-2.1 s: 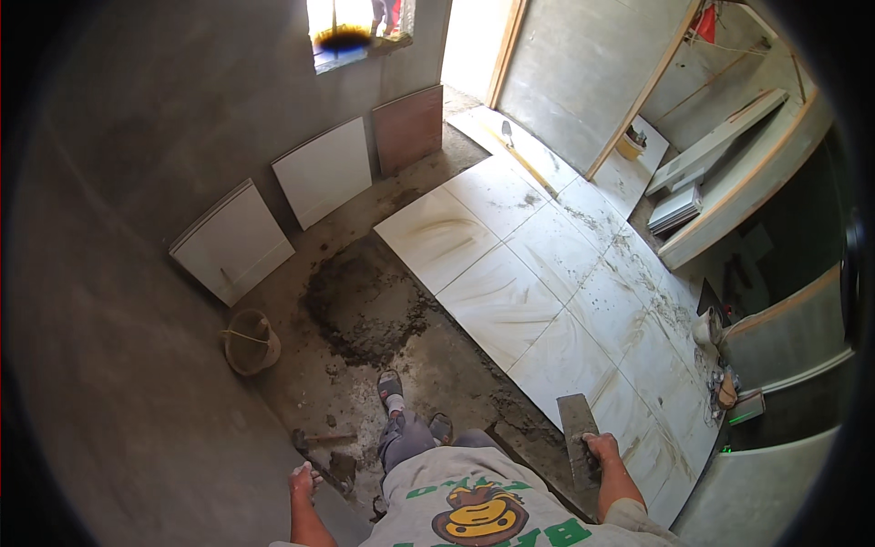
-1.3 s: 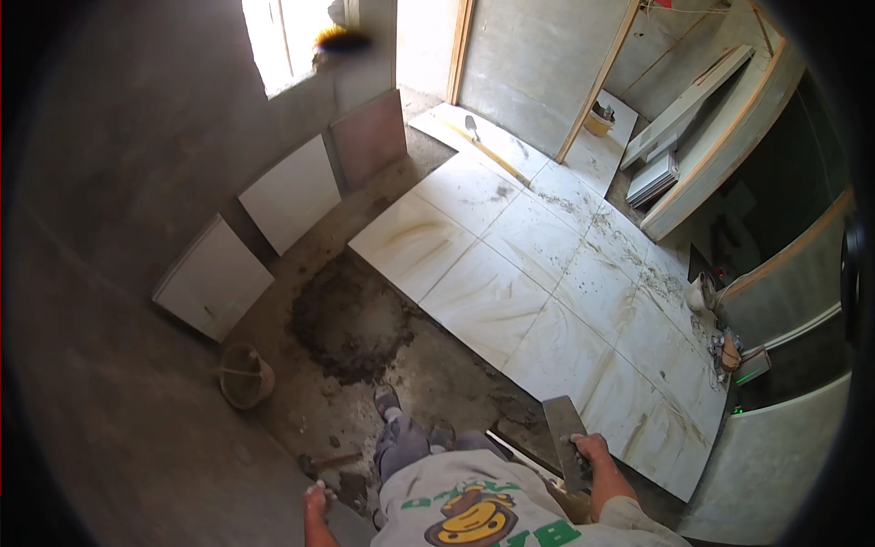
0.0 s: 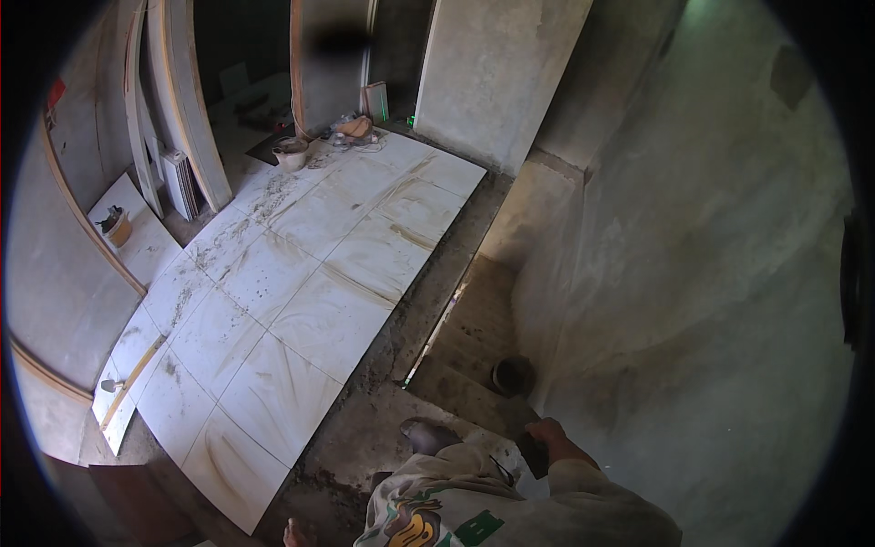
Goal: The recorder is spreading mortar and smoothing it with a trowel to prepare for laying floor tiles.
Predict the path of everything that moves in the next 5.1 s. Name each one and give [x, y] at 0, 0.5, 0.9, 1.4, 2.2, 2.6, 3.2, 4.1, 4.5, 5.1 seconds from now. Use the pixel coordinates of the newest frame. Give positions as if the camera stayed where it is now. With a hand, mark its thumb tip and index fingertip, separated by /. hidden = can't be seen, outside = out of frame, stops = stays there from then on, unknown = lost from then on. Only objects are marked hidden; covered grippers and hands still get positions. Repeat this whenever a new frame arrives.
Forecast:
rectangular steel trowel: [528, 436] [493, 399] [459, 395] [467, 394] [477, 406] [469, 396] [460, 396] [479, 408] [485, 406] [515, 413]
left hand: [300, 523]/[298, 523] outside outside outside outside outside outside outside outside outside
right hand: [525, 429]/[537, 432] [493, 394]/[506, 392] [459, 392]/[470, 384] [469, 390]/[479, 378] [476, 405]/[488, 389] [470, 395]/[479, 377] [463, 394]/[473, 378] [478, 404]/[491, 398] [487, 402]/[500, 395] [516, 411]/[530, 406]

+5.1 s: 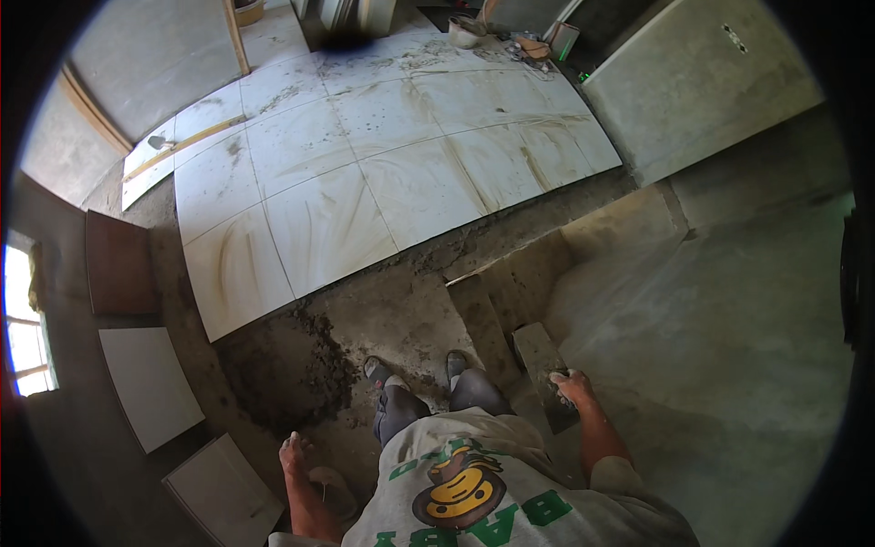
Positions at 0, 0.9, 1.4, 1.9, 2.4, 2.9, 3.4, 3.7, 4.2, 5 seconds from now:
rectangular steel trowel: [548, 377] [569, 377] [577, 369] [578, 364] [567, 376] [572, 370] stops
left hand: [292, 432]/[298, 435] [342, 436]/[345, 448] [391, 439]/[384, 444] unknown
right hand: [553, 376]/[562, 381] [575, 374]/[579, 379] [581, 368]/[583, 377] [580, 361]/[582, 372] [569, 372]/[570, 384] [575, 369]/[576, 380] stops

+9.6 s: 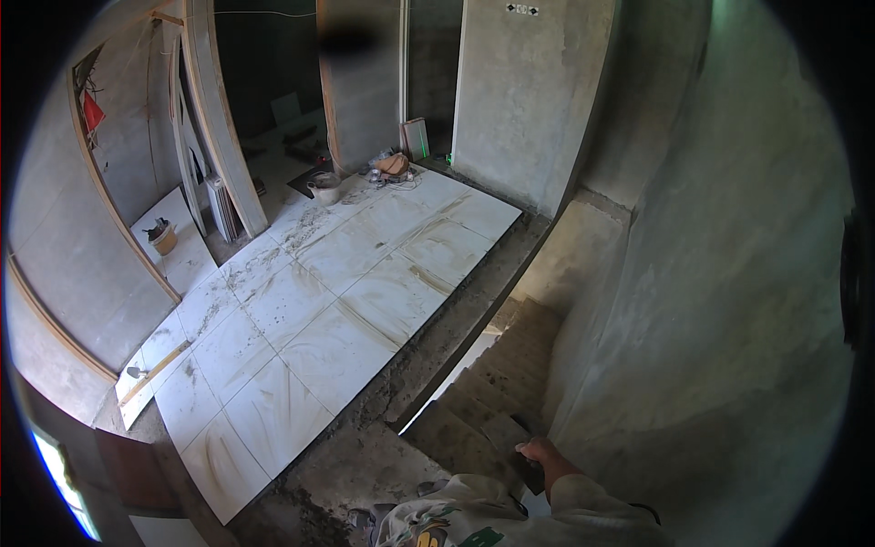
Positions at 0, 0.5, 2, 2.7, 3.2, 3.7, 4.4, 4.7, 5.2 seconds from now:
rectangular steel trowel: [515, 453] [515, 448] [507, 454] [488, 511] [477, 508] [482, 507] [475, 519] stops
left hand: [338, 536]/[336, 543] [340, 532]/[334, 536] outside outside outside outside stops
right hand: [516, 448]/[528, 457] [516, 445]/[527, 455] [492, 436]/[499, 439] [486, 507]/[500, 510] [478, 503]/[487, 512] [483, 503]/[494, 510] [476, 513]/[484, 519] stops

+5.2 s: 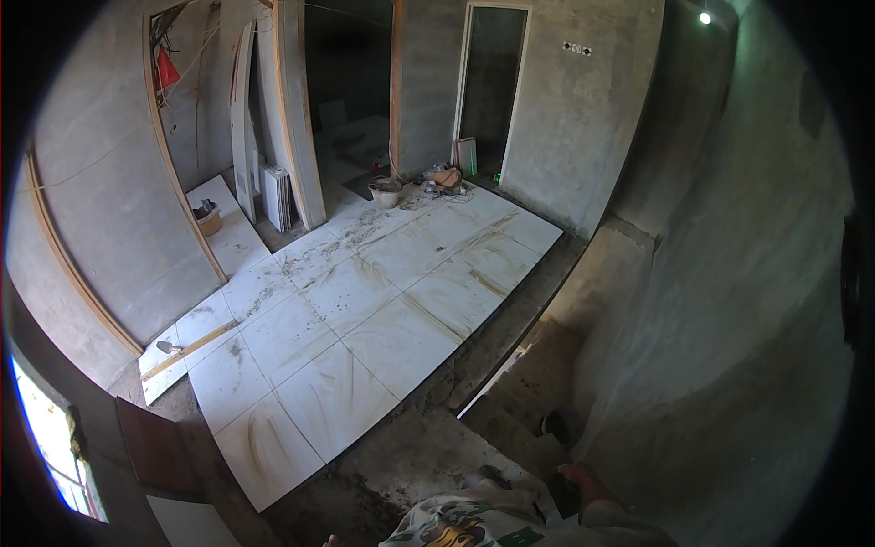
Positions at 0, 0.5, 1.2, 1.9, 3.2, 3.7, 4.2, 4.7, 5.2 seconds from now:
rectangular steel trowel: [556, 476] [559, 472] [556, 464] [555, 464] [552, 463] [546, 465] [529, 425] [377, 411] [322, 465]
left hand: [331, 536]/outside [330, 534]/outside [333, 524]/[335, 533] [336, 526]/[334, 533] [343, 525]/[338, 526] [344, 540]/[355, 546] outside [373, 460]/[373, 459] [345, 507]/[343, 507]
right hand: [559, 470]/[565, 475] [560, 465]/[565, 471] [561, 458]/[569, 468] [559, 459]/[567, 468] [553, 457]/[562, 463] [566, 448]/[570, 461] [524, 414]/[530, 414] [395, 419]/[400, 415] [342, 469]/[349, 463]

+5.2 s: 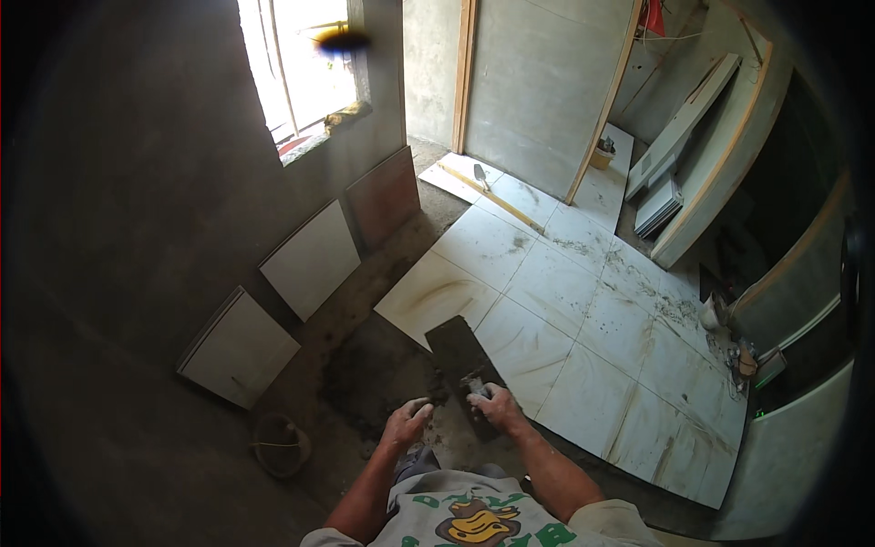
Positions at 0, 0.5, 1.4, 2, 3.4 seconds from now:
rectangular steel trowel: [468, 376] [562, 415] [515, 273] [458, 192] [497, 129]
left hand: [429, 407]/[426, 402] [322, 403]/[326, 405] [348, 306]/[347, 314] [379, 164]/[380, 169] [438, 108]/[439, 114]
right hand: [470, 397]/[478, 401] [563, 409]/[562, 413] [510, 283]/[514, 289] [453, 196]/[454, 202] [486, 126]/[487, 137]

